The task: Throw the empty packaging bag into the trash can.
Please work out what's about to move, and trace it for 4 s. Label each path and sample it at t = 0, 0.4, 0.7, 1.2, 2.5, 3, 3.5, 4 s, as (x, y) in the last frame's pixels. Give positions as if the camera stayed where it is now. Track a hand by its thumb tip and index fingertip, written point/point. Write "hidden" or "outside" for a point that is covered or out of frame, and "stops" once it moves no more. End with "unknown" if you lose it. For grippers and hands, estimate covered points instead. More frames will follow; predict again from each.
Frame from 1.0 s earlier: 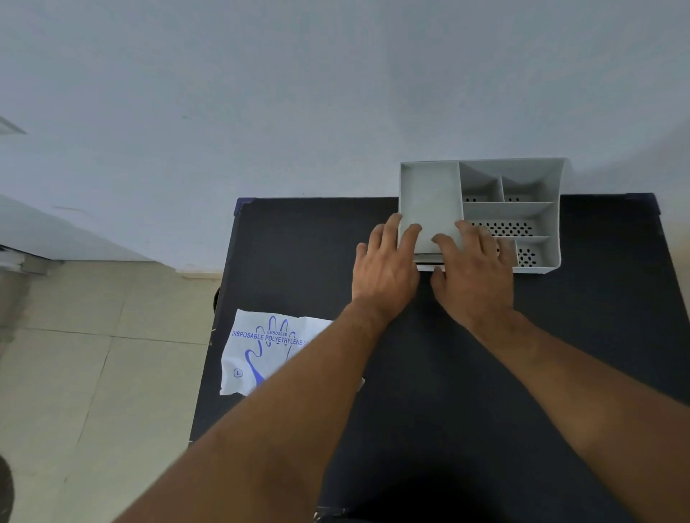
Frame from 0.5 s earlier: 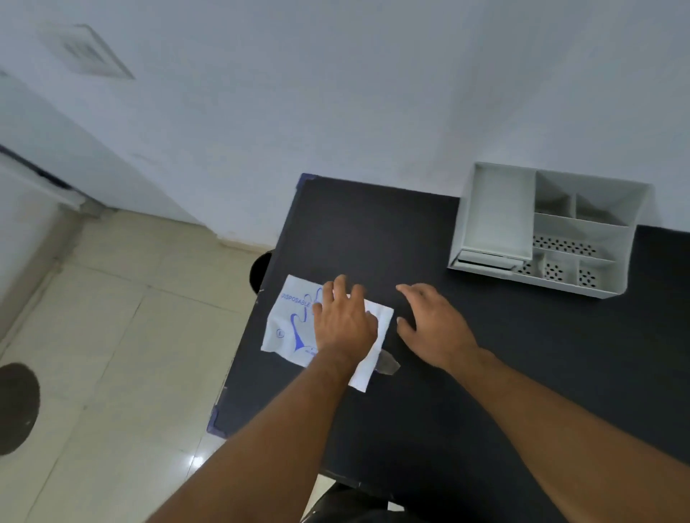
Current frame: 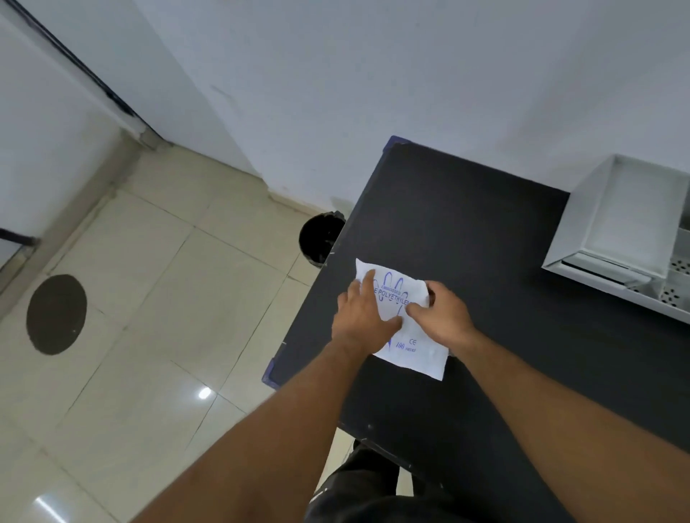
white plastic packaging bag with blue print: (397, 321) (375, 319) (375, 284) (429, 310) (142, 287) (195, 217) (272, 200) (302, 213)
left hand: (400, 318)/(368, 271) (389, 303)/(383, 270) (368, 268)/(382, 263) (431, 271)/(447, 285) (163, 288)/(180, 276) (200, 221)/(204, 219) (257, 201)/(262, 200) (280, 210)/(286, 210)
right hand: (409, 307)/(415, 291) (382, 288)/(372, 283) (385, 283)/(388, 249) (433, 298)/(429, 268) (174, 290)/(173, 269) (221, 225)/(222, 222) (284, 209)/(290, 210) (302, 221)/(310, 227)

